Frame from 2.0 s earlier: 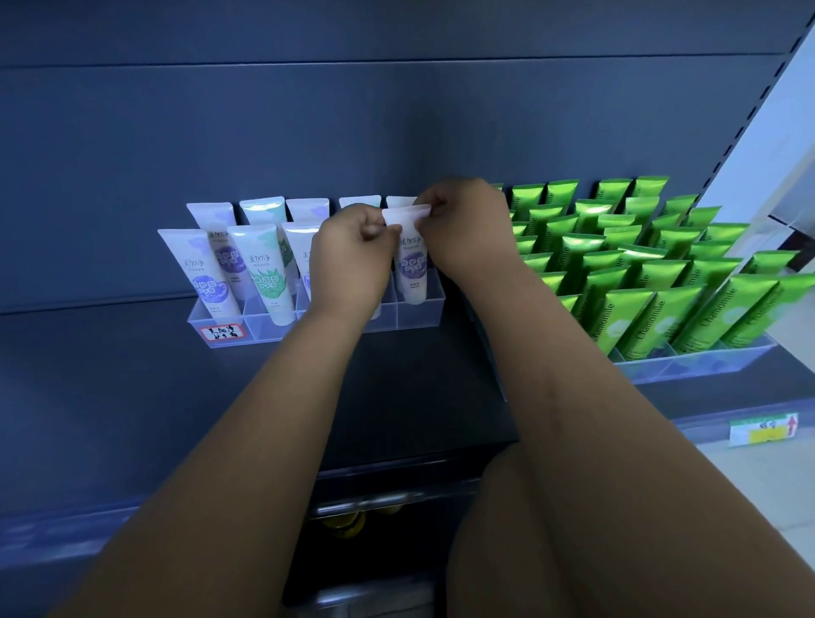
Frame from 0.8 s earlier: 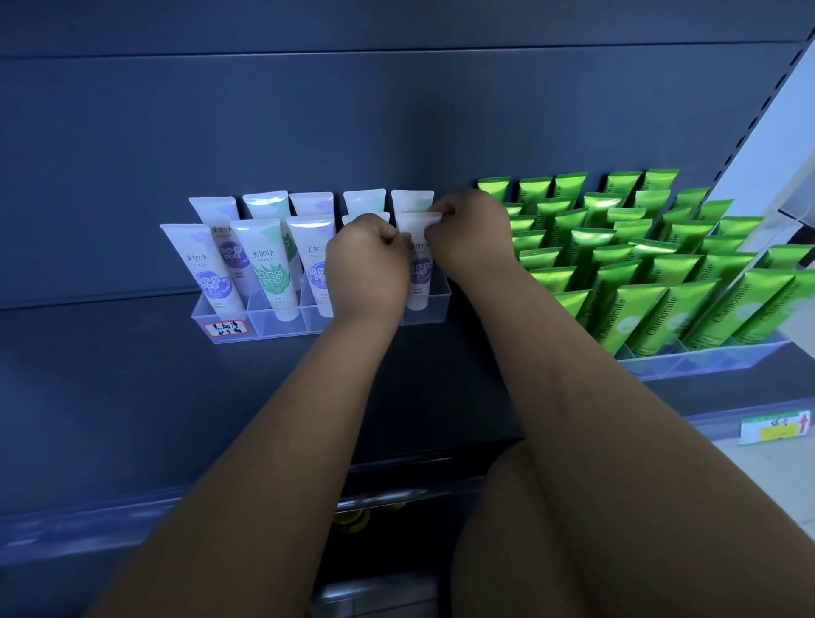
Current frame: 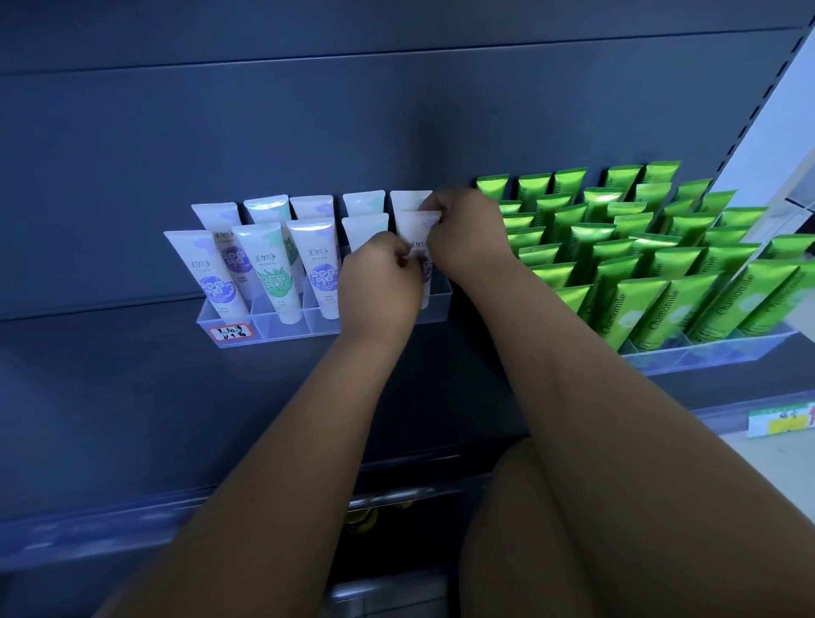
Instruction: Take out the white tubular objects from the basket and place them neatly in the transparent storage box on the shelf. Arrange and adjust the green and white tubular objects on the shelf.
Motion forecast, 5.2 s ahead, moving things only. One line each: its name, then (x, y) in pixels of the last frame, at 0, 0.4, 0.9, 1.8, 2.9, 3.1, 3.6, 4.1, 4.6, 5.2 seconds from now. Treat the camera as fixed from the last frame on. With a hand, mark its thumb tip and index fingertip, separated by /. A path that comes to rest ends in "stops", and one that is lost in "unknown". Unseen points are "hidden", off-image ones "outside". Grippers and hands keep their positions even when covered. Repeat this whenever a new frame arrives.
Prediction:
left hand: (408, 257)/(409, 255) (408, 258)/(408, 268) (403, 290)/(360, 238) (651, 295)/(556, 249) (808, 194)/(722, 184) outside/(721, 195) (808, 209)/(727, 182) (780, 203)/(720, 182) (782, 201)/(724, 180) (789, 224)/(769, 235)
right hand: (451, 232)/(423, 218) (441, 232)/(427, 199) (397, 218)/(418, 184) (761, 266)/(741, 214) outside/(771, 200) outside/(747, 199) (812, 196)/(735, 202) outside/(725, 201) outside/(732, 201) (813, 197)/(807, 188)

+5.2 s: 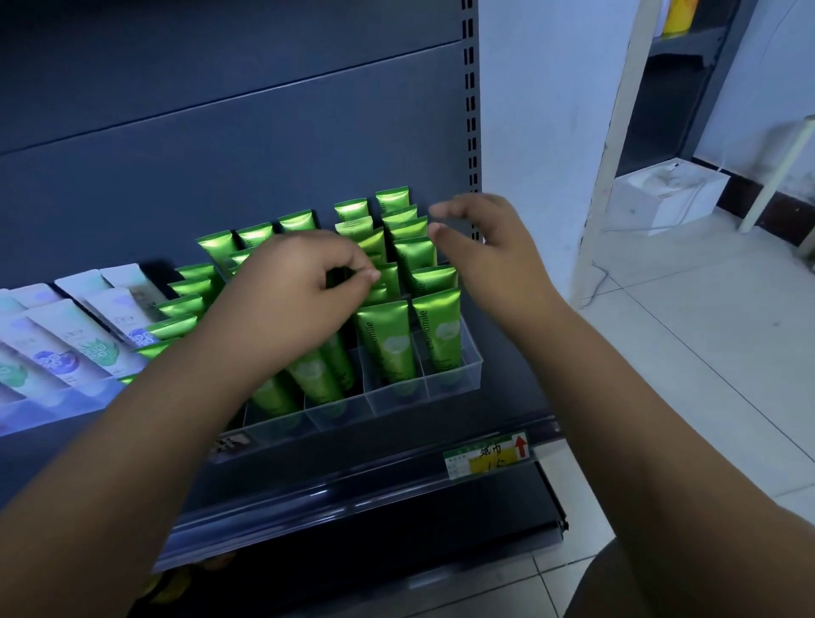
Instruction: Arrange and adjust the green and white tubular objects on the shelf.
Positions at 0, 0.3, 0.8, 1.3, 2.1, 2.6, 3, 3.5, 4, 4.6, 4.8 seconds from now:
left hand: (373, 268)/(373, 277) (354, 288)/(356, 285) (341, 292)/(349, 293) (341, 288)/(353, 293) (344, 291)/(348, 299) (339, 260)/(340, 268) (344, 270)/(346, 272) (344, 271)/(344, 275) (349, 272)/(351, 274) (344, 266)/(350, 271) (339, 268)/(344, 274)
right hand: (434, 226)/(428, 217) (389, 264)/(384, 250) (379, 305)/(374, 305) (366, 310)/(362, 310) (354, 281)/(348, 282) (398, 253)/(402, 257) (374, 250)/(369, 259) (372, 255)/(367, 264) (379, 253)/(375, 259) (383, 255)/(382, 265) (376, 261)/(375, 274)

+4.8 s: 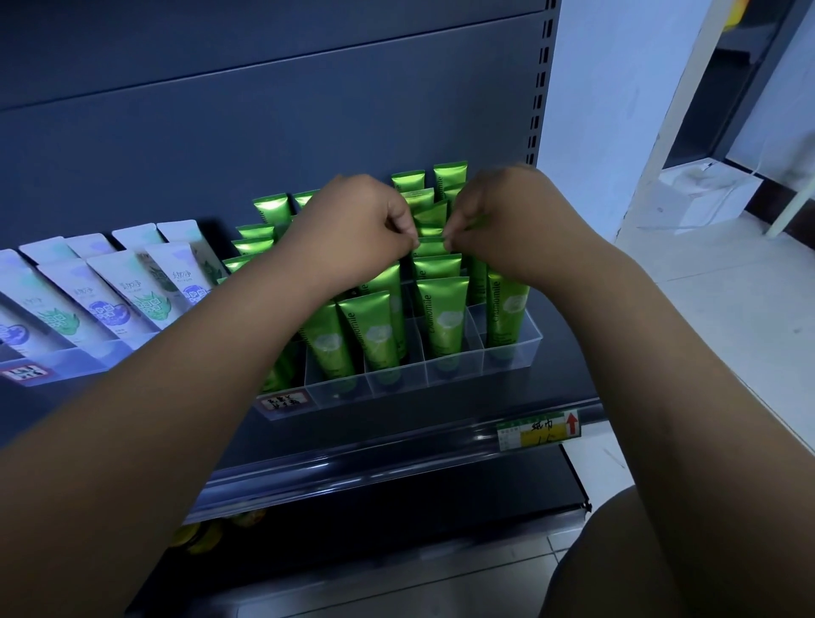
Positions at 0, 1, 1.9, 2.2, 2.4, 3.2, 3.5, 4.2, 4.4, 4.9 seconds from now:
left hand: (410, 236)/(414, 242) (402, 219)/(406, 227) (404, 230)/(402, 226) (404, 229)/(403, 230) (402, 231)/(400, 231) (396, 222)/(399, 225) (398, 228)/(397, 225) (401, 221)/(403, 223) (402, 225)/(403, 226) (409, 228)/(403, 225)
right hand: (446, 231)/(444, 244) (456, 205)/(453, 216) (439, 220)/(438, 223) (441, 214)/(436, 222) (440, 212)/(435, 218) (447, 201)/(438, 210) (452, 188)/(444, 196) (440, 206)/(433, 217) (441, 204)/(437, 216) (446, 207)/(440, 213)

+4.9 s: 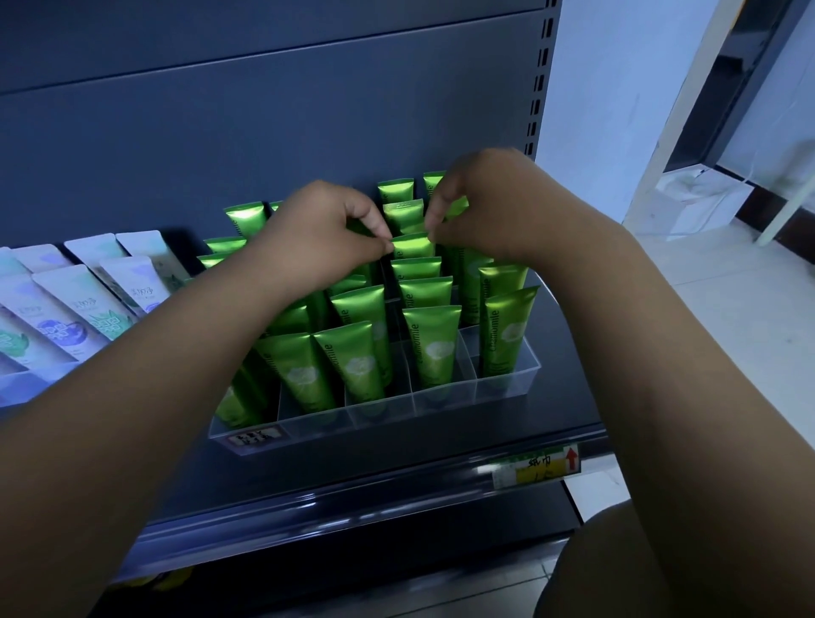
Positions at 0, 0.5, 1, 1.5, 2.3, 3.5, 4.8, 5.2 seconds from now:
left hand: (396, 244)/(389, 241) (398, 216)/(400, 220) (392, 220)/(394, 224) (381, 220)/(381, 228) (384, 218)/(388, 221) (383, 220)/(388, 223) (354, 218)/(340, 198) (241, 257)/(223, 236)
right hand: (437, 222)/(429, 228) (437, 191)/(426, 199) (433, 196)/(428, 206) (421, 205)/(414, 213) (430, 203)/(430, 216) (421, 206)/(418, 216) (382, 199)/(397, 173) (305, 260)/(328, 216)

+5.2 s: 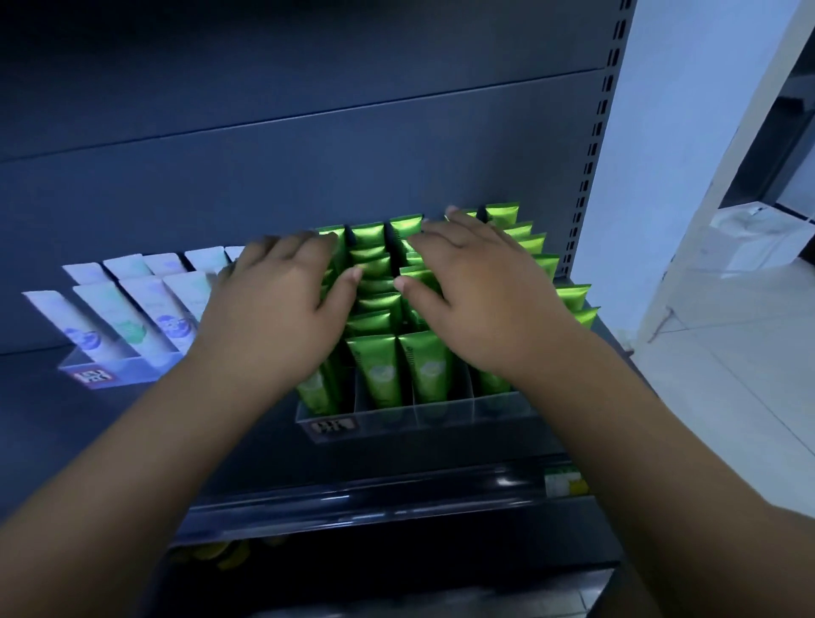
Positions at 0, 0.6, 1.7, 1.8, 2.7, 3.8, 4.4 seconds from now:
left hand: (352, 269)/(330, 252) (363, 352)/(363, 326) (356, 344)/(364, 345) (352, 345)/(361, 346) (380, 334)/(381, 324) (411, 329)/(412, 329) (408, 302)/(410, 307)
right hand: (401, 274)/(415, 239) (424, 325)/(425, 329) (432, 315)/(424, 321) (432, 314)/(425, 321) (439, 323)/(432, 327) (444, 319)/(438, 324) (454, 292)/(450, 297)

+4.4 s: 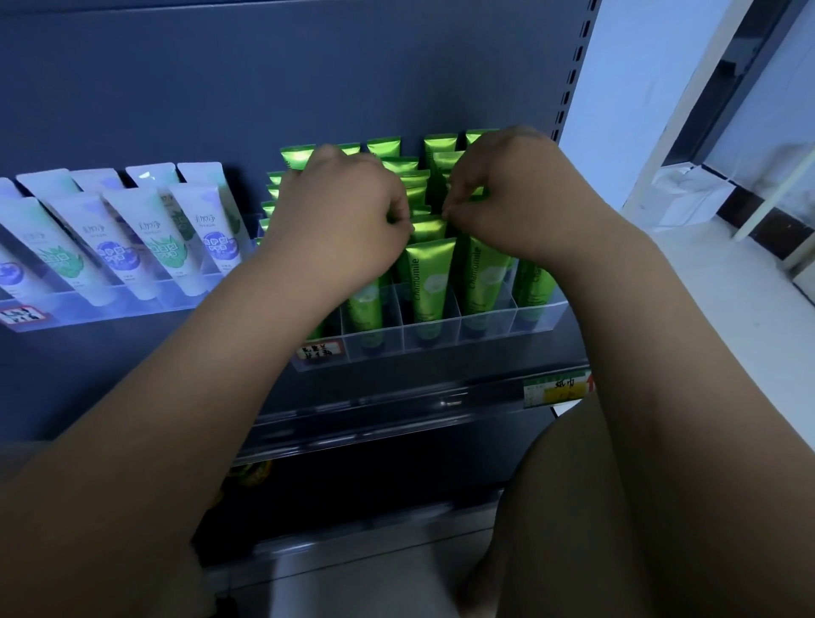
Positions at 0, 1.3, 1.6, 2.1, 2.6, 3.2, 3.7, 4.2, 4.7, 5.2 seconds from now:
left hand: (400, 213)/(401, 220) (389, 194)/(397, 195) (390, 191)/(394, 195) (394, 196)/(396, 200) (384, 170)/(389, 172) (383, 181)/(391, 187) (389, 169)/(384, 182) (393, 167)/(393, 170) (387, 170)/(392, 177) (380, 170)/(385, 174)
right hand: (449, 201)/(442, 210) (433, 178)/(436, 184) (428, 183)/(430, 185) (438, 177)/(439, 188) (436, 165)/(431, 173) (431, 166)/(430, 178) (438, 161)/(437, 173) (437, 150)/(438, 159) (428, 150)/(426, 159) (419, 156)/(419, 164)

